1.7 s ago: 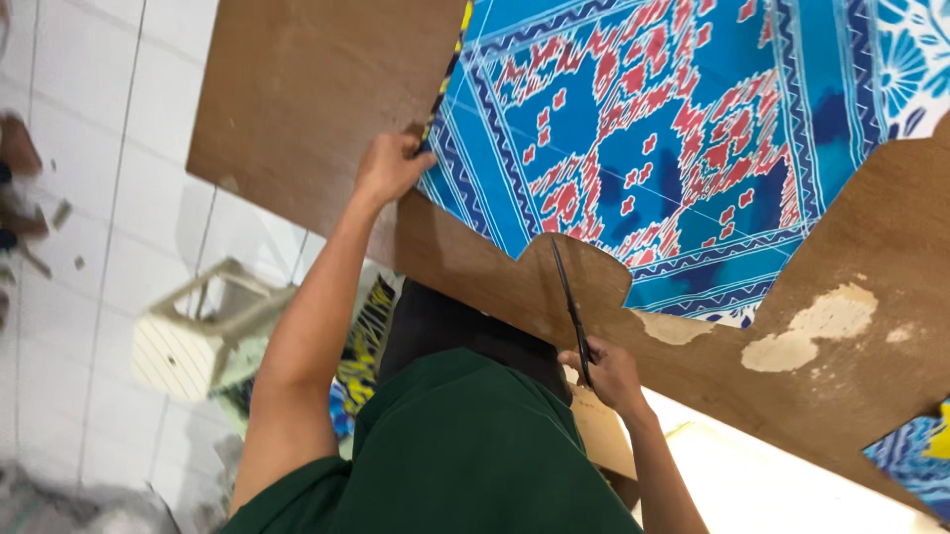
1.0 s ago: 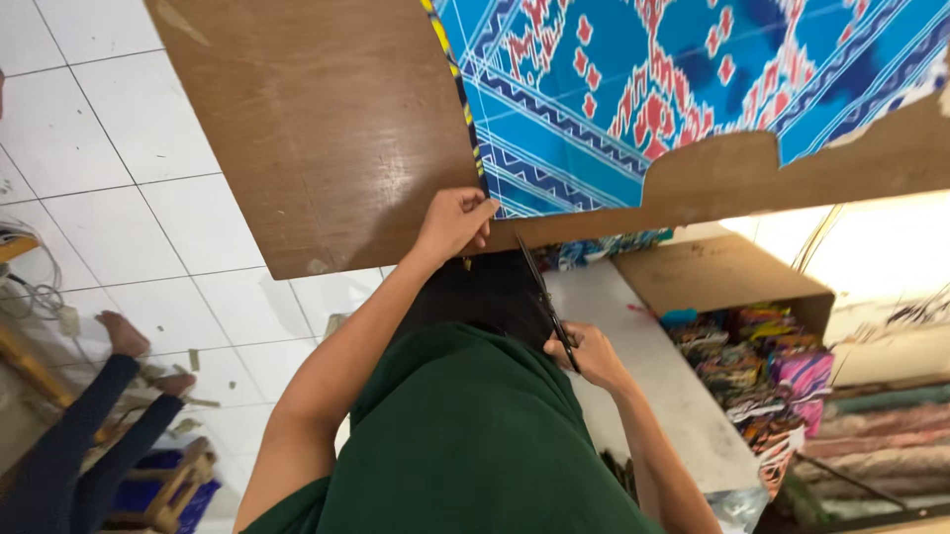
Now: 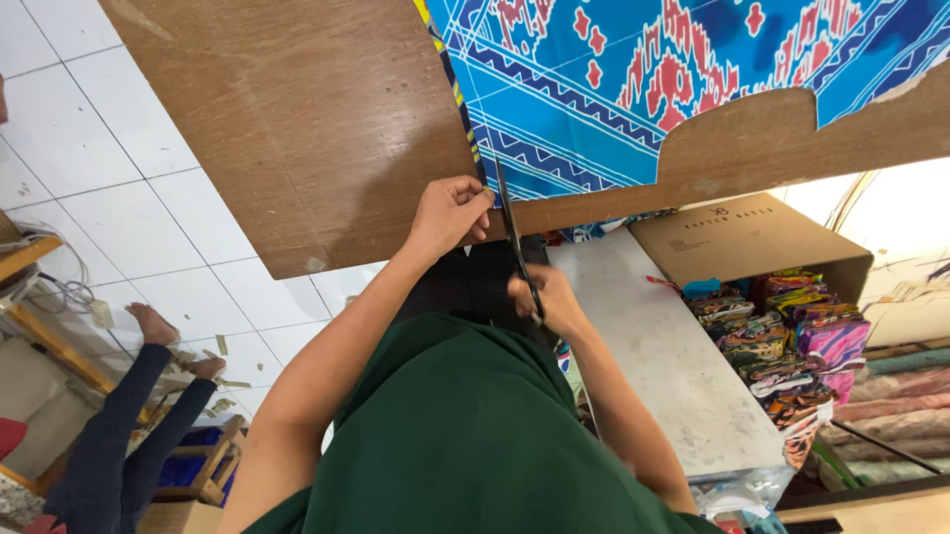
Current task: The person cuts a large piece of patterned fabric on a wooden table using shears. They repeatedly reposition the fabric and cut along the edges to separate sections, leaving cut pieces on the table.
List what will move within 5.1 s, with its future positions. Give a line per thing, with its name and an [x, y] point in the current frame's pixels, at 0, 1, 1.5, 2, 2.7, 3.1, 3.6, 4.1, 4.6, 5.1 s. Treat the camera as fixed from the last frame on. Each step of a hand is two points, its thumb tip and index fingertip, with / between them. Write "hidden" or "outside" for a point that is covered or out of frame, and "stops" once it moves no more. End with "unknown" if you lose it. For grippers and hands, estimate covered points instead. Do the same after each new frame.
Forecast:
black shears: [514, 240] [492, 156] [482, 115] [477, 86] [468, 2] outside outside outside [715, 122] [626, 182]
large blue patterned fabric: [653, 71] [672, 11] outside outside outside outside outside outside outside outside
curved yellow and blue fabric strip: hidden [458, 91] [457, 90] [438, 51] [427, 19] [423, 8] [424, 2] [418, 28] [622, 207] hidden
left hand: [491, 192]/[492, 201] [484, 193]/[484, 200] [484, 192]/[483, 203] [459, 133]/[443, 106] [455, 101]/[440, 33] [456, 103]/[438, 37] [454, 108]/[437, 41] [439, 103]/[426, 67] [582, 239]/[595, 223] [563, 150]/[607, 93]
right hand: [508, 282]/[516, 294] [486, 196]/[495, 216] [475, 156]/[495, 182] [477, 135]/[495, 163] [477, 56]/[506, 83] outside/[535, 11] outside outside [657, 200]/[673, 217] [578, 231]/[579, 244]

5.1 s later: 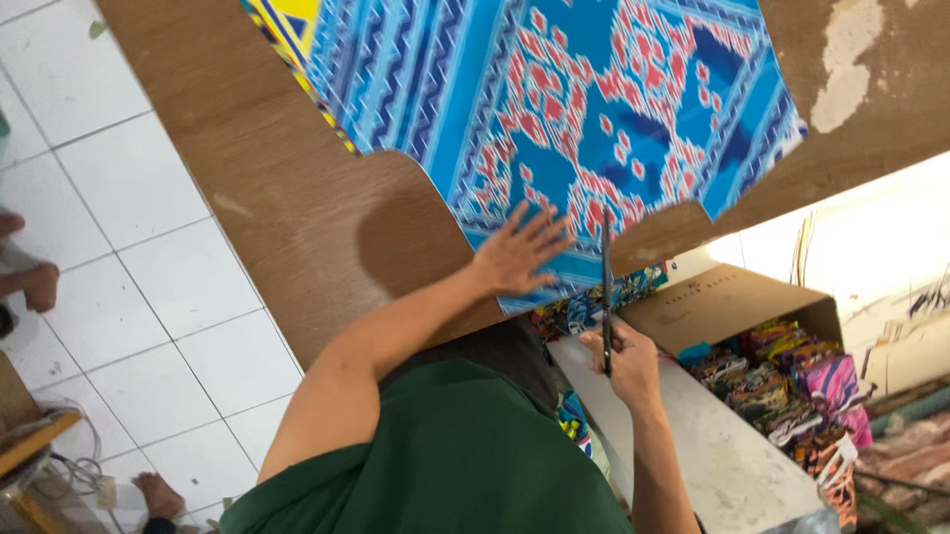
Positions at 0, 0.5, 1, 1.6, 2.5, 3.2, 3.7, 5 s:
black shears: [607, 297] [485, 263] [438, 251] [393, 198] [357, 135] [330, 96] [296, 47] outside
large blue patterned fabric: [542, 111] [522, 63] [515, 67] [503, 65] [497, 46] [486, 13] [489, 3] outside
long yellow and blue fabric strip: hidden hidden hidden hidden [322, 101] [314, 85] [314, 84] [308, 78]
left hand: [554, 286]/[571, 243] [324, 158]/[323, 148] [354, 136]/[355, 153] [351, 141]/[354, 154] [350, 147]/[353, 159] [348, 147]/[351, 161] [352, 152]/[356, 161] [345, 144]/[355, 155]
right hand: [586, 341]/[591, 350] [474, 289]/[494, 302] [434, 272]/[445, 286] [387, 223]/[405, 244] [356, 163]/[378, 190] [324, 114]/[351, 145] [290, 65]/[321, 102] outside

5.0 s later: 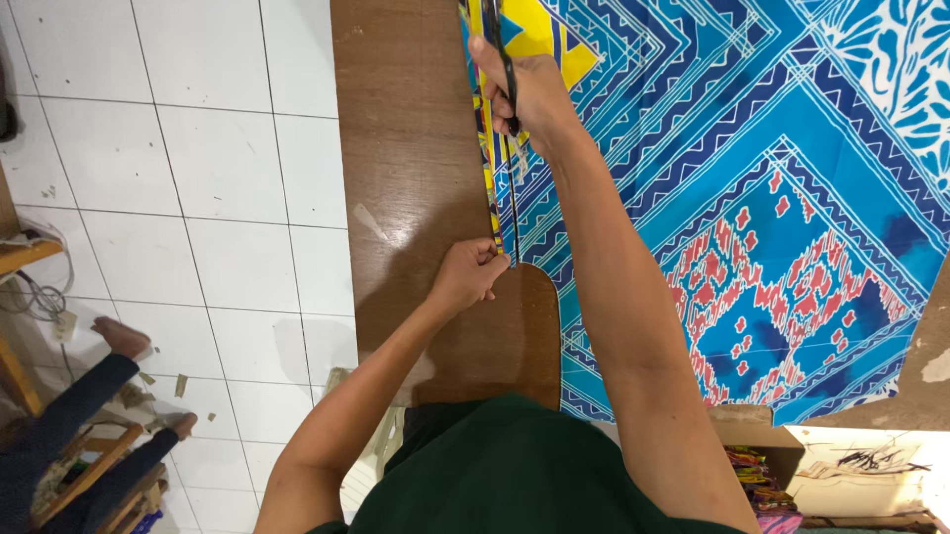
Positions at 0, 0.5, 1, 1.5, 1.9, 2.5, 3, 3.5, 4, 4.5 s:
black shears: [499, 52] [494, 20] outside [529, 287] [749, 492] [681, 515] outside [526, 517] [498, 448] [518, 395]
large blue patterned fabric: [735, 163] [731, 156] [743, 151] [725, 305] [725, 305] [725, 305] [725, 305] [725, 305] [725, 305] [690, 316]
long yellow and blue fabric strip: [488, 148] [487, 144] [490, 126] [443, 132] [602, 419] [639, 400] [668, 456] hidden hidden hidden
left hand: [507, 255]/[510, 264] [507, 255]/[510, 264] [507, 256]/[509, 266] [433, 276]/[434, 267] [593, 520]/[595, 509] [573, 420]/[566, 388] [652, 474]/[642, 458] [551, 391]/[555, 371] [565, 361]/[556, 367] [575, 372]/[555, 370]
right hand: [477, 42]/[493, 98] outside/[485, 45] outside [523, 326]/[540, 330] [691, 504]/[689, 505] outside/[642, 533] outside [518, 511]/[508, 518] [474, 468]/[455, 473] [502, 402]/[474, 396]

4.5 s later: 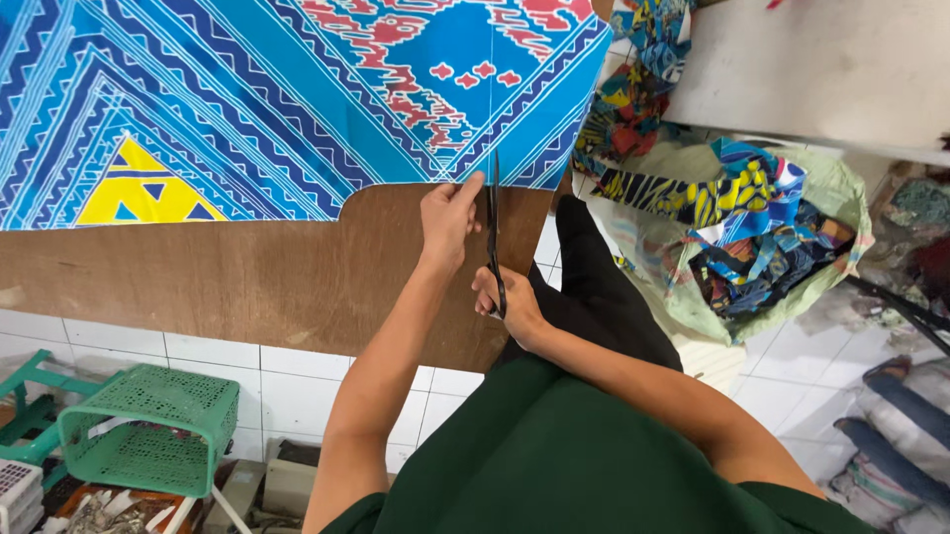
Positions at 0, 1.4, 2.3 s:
black shears: [493, 245] [492, 194] [490, 106]
large blue patterned fabric: [289, 96] [281, 73] [259, 64]
right hand: [481, 271]/[480, 291] [476, 222]/[478, 248] [481, 133]/[483, 174]

